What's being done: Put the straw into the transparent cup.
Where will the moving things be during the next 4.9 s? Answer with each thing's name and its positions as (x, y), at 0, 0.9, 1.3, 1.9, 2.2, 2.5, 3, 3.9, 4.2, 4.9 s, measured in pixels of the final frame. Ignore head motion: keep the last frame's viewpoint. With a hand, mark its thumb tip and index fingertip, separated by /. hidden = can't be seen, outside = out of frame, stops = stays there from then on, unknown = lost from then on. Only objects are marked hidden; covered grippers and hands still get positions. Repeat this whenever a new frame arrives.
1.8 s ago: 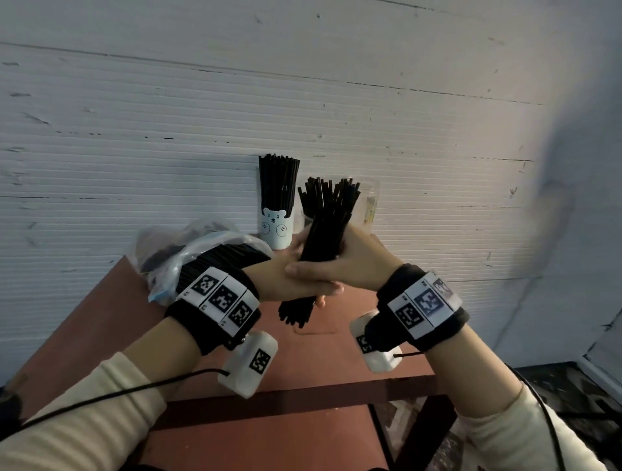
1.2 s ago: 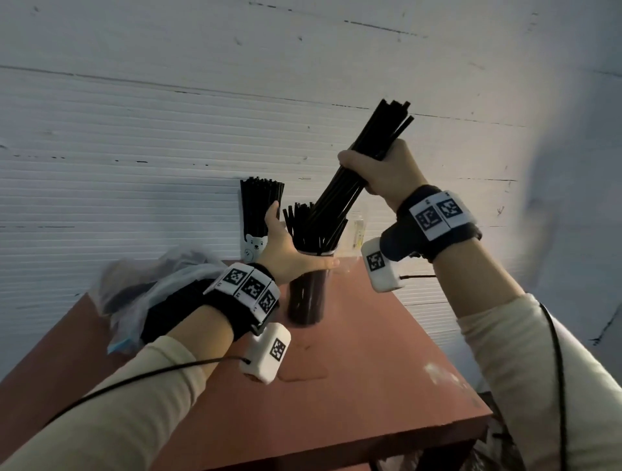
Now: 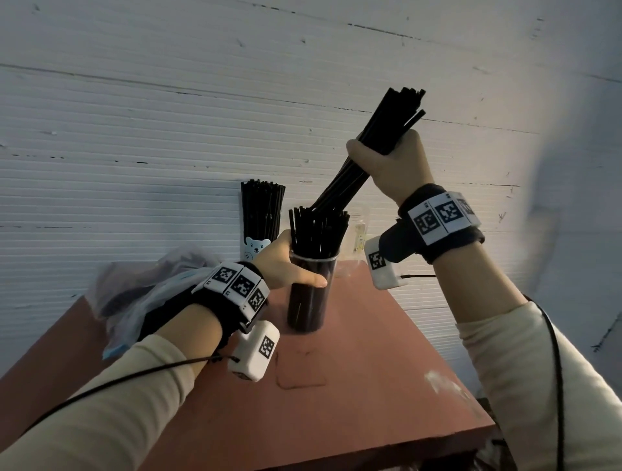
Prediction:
bundle of black straws: (367, 155) (321, 228) (311, 251) hidden hidden hidden hidden hidden hidden hidden
bundle of black straws: hidden hidden hidden hidden hidden hidden hidden (215, 299) (251, 292) (273, 310)
tall transparent cup of straws: (310, 293) (306, 297) (306, 297) (306, 299) (293, 310) stops
left hand: (328, 282)/(309, 240) (325, 281)/(303, 235) (324, 280)/(302, 235) (326, 282)/(298, 240) (260, 272)/(259, 236) (186, 301)/(189, 279) (166, 274)/(168, 271) (183, 294)/(195, 260) (261, 309)/(258, 276) (316, 328)/(303, 325)
right hand: (350, 142)/(366, 159) (305, 198)/(321, 191) (310, 196)/(306, 188) (301, 211)/(293, 207) (281, 218)/(278, 202) (207, 283)/(211, 285) (179, 310)/(165, 286) (234, 314)/(209, 311) (261, 314)/(237, 309) (263, 268)/(248, 248)

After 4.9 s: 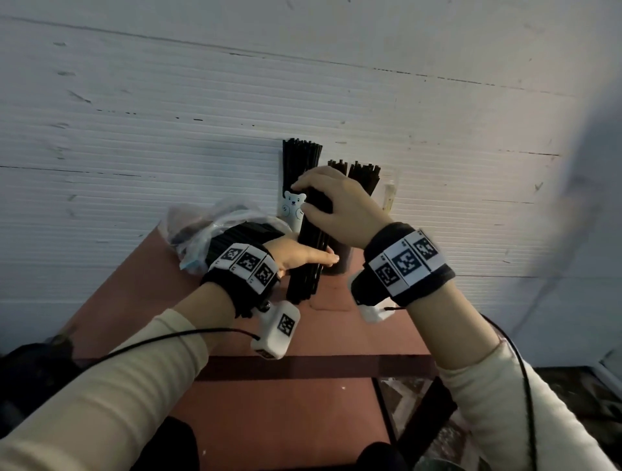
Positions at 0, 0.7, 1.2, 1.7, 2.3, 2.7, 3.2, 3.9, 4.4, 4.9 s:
bundle of black straws: (311, 243) (328, 228) (396, 120) (359, 159) (349, 192) hidden hidden hidden hidden hidden
tall transparent cup of straws: (342, 251) (341, 240) (340, 234) stops
left hand: (346, 261)/(333, 261) (354, 256)/(350, 250) (360, 210)/(320, 162) (355, 215)/(341, 187) (356, 216)/(344, 186) (356, 216)/(342, 192) (295, 210)/(302, 188) (220, 216)/(231, 216) (221, 211)/(234, 207) (217, 216)/(237, 210)
right hand: (305, 204)/(294, 188) (306, 216)/(315, 217) (375, 110)/(382, 121) (333, 150)/(352, 159) (350, 143)/(349, 131) (335, 170)/(327, 155) (316, 161)/(313, 148) (226, 248)/(221, 231) (239, 253)/(229, 238) (245, 244)/(234, 234)

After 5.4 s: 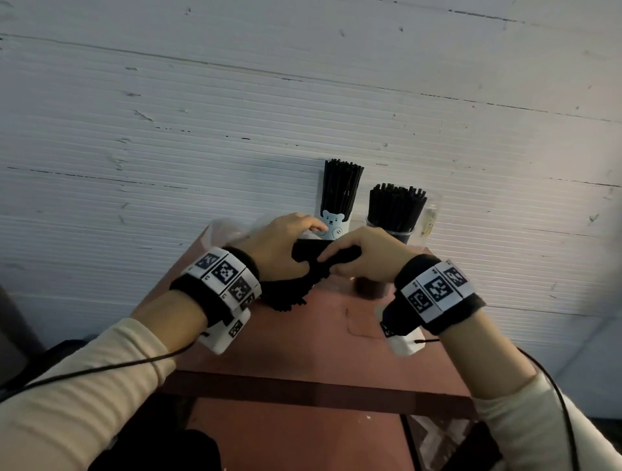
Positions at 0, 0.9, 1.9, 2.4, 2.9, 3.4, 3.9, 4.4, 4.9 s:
bundle of black straws: (323, 253) (370, 263) (446, 160) (422, 160) (404, 187) (404, 193) hidden hidden hidden
left hand: (310, 263)/(324, 230) (409, 276)/(391, 281) (417, 237)/(360, 174) (401, 245)/(390, 213) (404, 244)/(385, 210) (393, 243)/(384, 215) (390, 245)/(373, 217) (399, 246)/(377, 215) (389, 244)/(373, 219)
right hand: (334, 268)/(319, 258) (370, 226)/(362, 214) (433, 139)/(438, 144) (414, 143)/(423, 152) (391, 173)/(406, 177) (409, 167)/(440, 123) (403, 194)/(410, 168) (400, 185)/(421, 137) (396, 192)/(394, 173)

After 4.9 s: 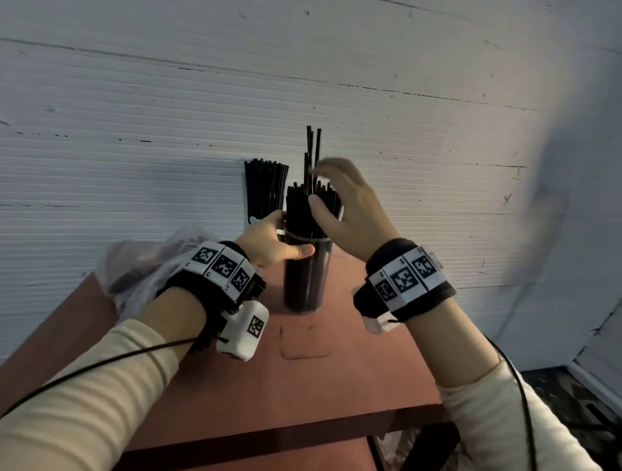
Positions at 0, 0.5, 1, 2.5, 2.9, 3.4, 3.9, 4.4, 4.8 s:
single black straw: hidden (316, 165) (327, 168) (343, 177) (339, 179) (325, 181) (322, 185) hidden hidden
left hand: (317, 250)/(300, 223) (309, 251)/(299, 222) (309, 249)/(298, 221) (321, 254)/(288, 221) (316, 250)/(288, 218) (316, 252)/(292, 220) (314, 253)/(294, 219) (313, 253)/(294, 219) (320, 251)/(300, 222)
right hand: (314, 193)/(310, 171) (322, 174)/(315, 156) (309, 180)/(301, 170) (319, 195)/(320, 189) (324, 199)/(323, 202) (312, 213)/(321, 219) (322, 170)/(314, 158) (316, 196)/(307, 184) (302, 207)/(300, 184)

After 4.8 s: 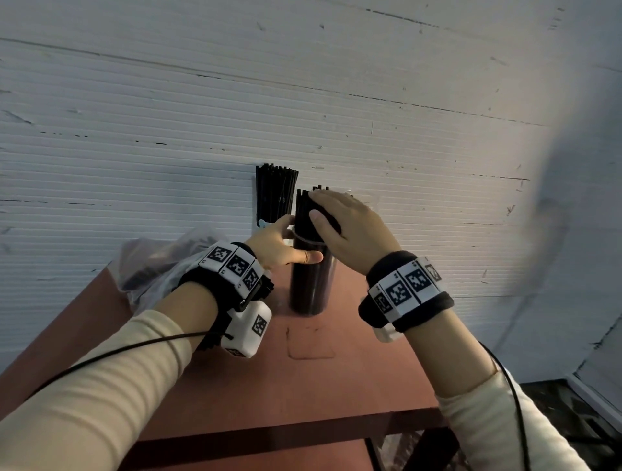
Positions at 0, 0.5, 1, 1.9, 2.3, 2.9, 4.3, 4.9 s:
tall transparent cup of straws: (312, 277) (314, 275) (327, 262) (305, 222) stops
clear plastic jar: hidden (363, 213) (363, 213) (363, 213) (352, 221) (331, 246) (315, 264) (315, 264)
left hand: (329, 255)/(309, 226) (320, 258)/(302, 222) (282, 202)/(255, 186) (286, 224)/(272, 221) (289, 224)/(274, 222) (271, 216)/(251, 203) (162, 254)/(200, 236) (182, 273)/(197, 233)
right hand: (314, 211)/(311, 190) (313, 244)/(335, 212) (322, 235)/(339, 218) (320, 213)/(348, 200) (343, 203)/(376, 196) (321, 224)/(356, 215) (198, 284)/(189, 272) (230, 281)/(207, 270)

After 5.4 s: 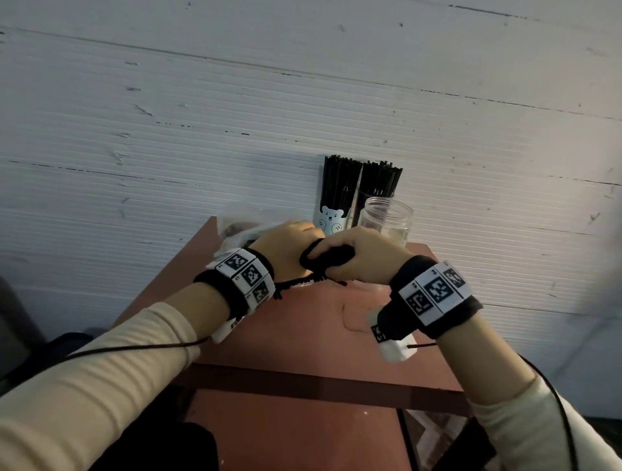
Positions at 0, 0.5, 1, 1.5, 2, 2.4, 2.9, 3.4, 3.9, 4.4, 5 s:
bundle of black straws: (323, 257) (344, 221) (339, 255) (337, 257) (358, 256) (455, 148) (400, 209) (383, 239) stops
clear plastic jar: (382, 233) (382, 233) (382, 233) (382, 233) (382, 233) (383, 245) (383, 243) (383, 251) (382, 245) stops
left hand: (309, 265)/(317, 249) (371, 221)/(357, 232) (365, 258)/(360, 255) (362, 272)/(352, 280) (378, 279)/(365, 285) (408, 222)/(369, 174) (403, 241)/(371, 211) (399, 246)/(368, 205) (273, 233)/(278, 225) (245, 237)/(273, 229) (246, 225)/(269, 215)
right hand: (327, 271)/(307, 256) (349, 170)/(341, 143) (335, 206)/(330, 192) (331, 218)/(326, 199) (335, 246)/(336, 230) (440, 135)/(443, 142) (382, 196)/(396, 199) (381, 185)/(405, 168) (287, 237)/(286, 241) (261, 258)/(254, 241) (271, 251)/(264, 243)

